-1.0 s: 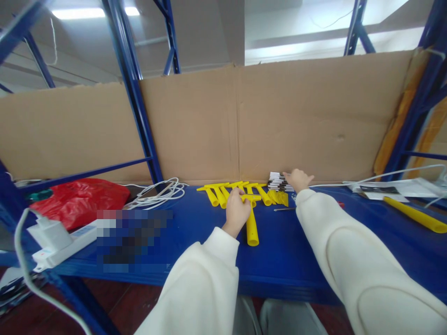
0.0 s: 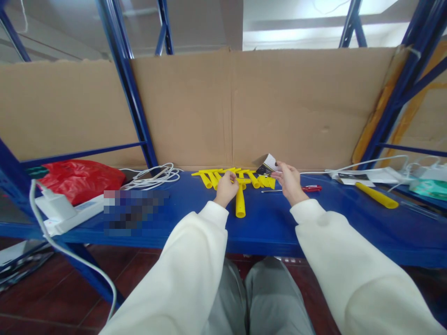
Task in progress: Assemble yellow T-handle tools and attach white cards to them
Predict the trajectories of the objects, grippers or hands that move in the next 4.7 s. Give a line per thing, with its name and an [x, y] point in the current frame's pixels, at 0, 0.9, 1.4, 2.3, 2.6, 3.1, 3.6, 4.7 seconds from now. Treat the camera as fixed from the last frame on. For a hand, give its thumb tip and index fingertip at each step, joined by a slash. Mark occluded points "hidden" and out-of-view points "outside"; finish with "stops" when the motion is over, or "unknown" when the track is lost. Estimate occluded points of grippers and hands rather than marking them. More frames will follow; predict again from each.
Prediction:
yellow T-handle scraper tool: [240, 199] [240, 199] [241, 201] [223, 178] [226, 178] [230, 180] hidden [264, 198]
black and white packaging card: [266, 167] [254, 165] [260, 163] [256, 169] [251, 174] [245, 178] [245, 179] [248, 174]
left hand: [234, 181]/[236, 179] [242, 174]/[244, 175] [245, 190]/[241, 192] [217, 170]/[219, 168] [218, 172]/[218, 170] [231, 172]/[229, 169] unknown
right hand: [276, 160]/[278, 163] [259, 169]/[264, 171] [266, 162]/[269, 169] [264, 165]/[268, 173] [260, 168]/[263, 174] [254, 175]/[255, 178] [253, 176]/[254, 179] [256, 172]/[259, 175]

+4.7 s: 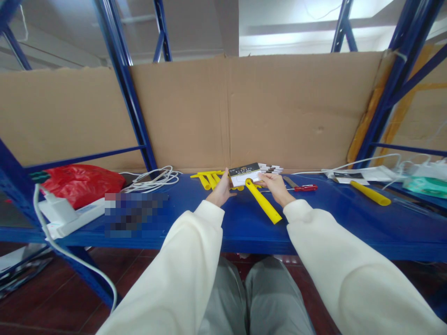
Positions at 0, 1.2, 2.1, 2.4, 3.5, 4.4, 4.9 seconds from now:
yellow T-handle scraper tool: [260, 198] [259, 202] [262, 207] [263, 207] hidden hidden hidden
left hand: [228, 167]/[239, 173] [230, 179]/[227, 172] [234, 179]/[233, 174] [238, 177]/[236, 175] [242, 181]/[240, 177] stops
right hand: [253, 173]/[255, 175] [245, 195]/[245, 182] [247, 197]/[239, 189] [249, 195]/[240, 189] unknown

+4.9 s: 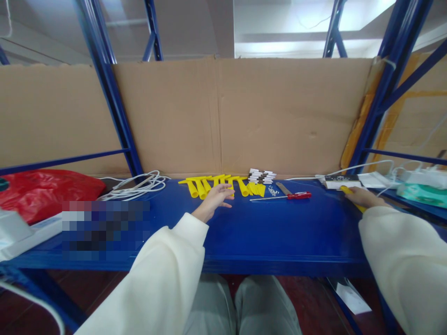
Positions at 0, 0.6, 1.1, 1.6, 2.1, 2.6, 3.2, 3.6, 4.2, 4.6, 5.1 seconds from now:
yellow T-handle scraper tool: [200, 187] [200, 187] [200, 187] [200, 187] [199, 186] [208, 163] [250, 188] [245, 189] [230, 192] [226, 198] [223, 198]
left hand: [234, 191]/[232, 187] [227, 189]/[227, 185] [215, 184]/[219, 181] [207, 190]/[197, 187] [207, 190]/[201, 188] [204, 175]/[205, 179] [237, 195]/[231, 197] [234, 199]/[235, 194] [230, 196]/[239, 188] [228, 198]/[237, 188] [227, 200]/[236, 191]

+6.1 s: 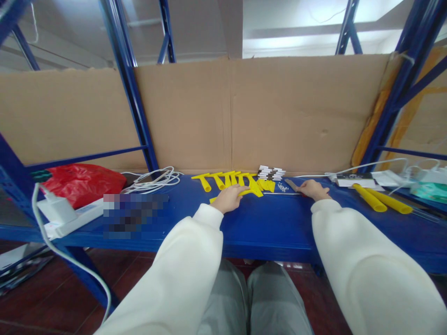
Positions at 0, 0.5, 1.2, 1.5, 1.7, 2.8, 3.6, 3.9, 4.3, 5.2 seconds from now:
thin metal scraper blade: [293, 185] [293, 186] [293, 184] [293, 184] [286, 184] [250, 180] [255, 184] [255, 186] [257, 187] [258, 192]

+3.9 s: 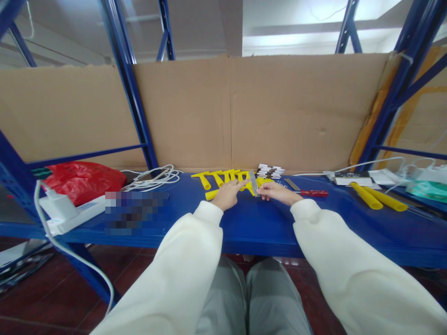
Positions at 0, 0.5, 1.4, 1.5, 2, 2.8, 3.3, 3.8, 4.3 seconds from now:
thin metal scraper blade: [254, 183] [256, 184] [257, 190] stops
left hand: [233, 192]/[249, 181] [235, 195]/[254, 187] [238, 195]/[254, 187] [238, 194]/[254, 188] [243, 195]/[255, 191] [249, 197]/[260, 193] [247, 195]/[259, 191] [245, 195]/[257, 190] [246, 194]/[255, 190]
right hand: [252, 191]/[259, 195] [252, 189]/[258, 190] [251, 192]/[260, 196] [250, 194]/[260, 198] [253, 199]/[261, 201] [255, 185]/[261, 190] [257, 184]/[263, 188] stops

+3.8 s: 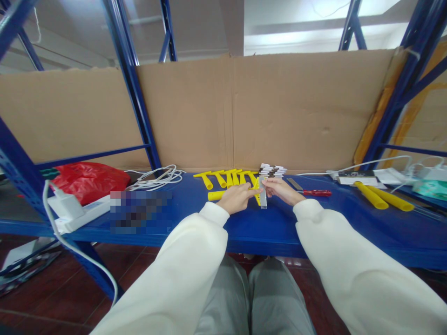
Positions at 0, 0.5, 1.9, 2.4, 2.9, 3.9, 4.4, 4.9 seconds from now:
thin metal scraper blade: [263, 192] [261, 191] [261, 203] stops
small yellow clamp plate: hidden hidden [272, 182] [273, 183] [278, 179] [270, 190] [260, 198] [258, 197]
left hand: [247, 194]/[260, 190] [248, 194]/[257, 190] [250, 200]/[257, 201] [250, 201]/[256, 202] [250, 200]/[255, 201] [250, 201]/[253, 196] stops
right hand: [258, 182]/[264, 188] [259, 180]/[264, 187] [270, 186]/[274, 182] [276, 186]/[276, 182] [281, 180]/[283, 179] [267, 188]/[267, 186] [255, 193]/[259, 193] [254, 193]/[258, 193]

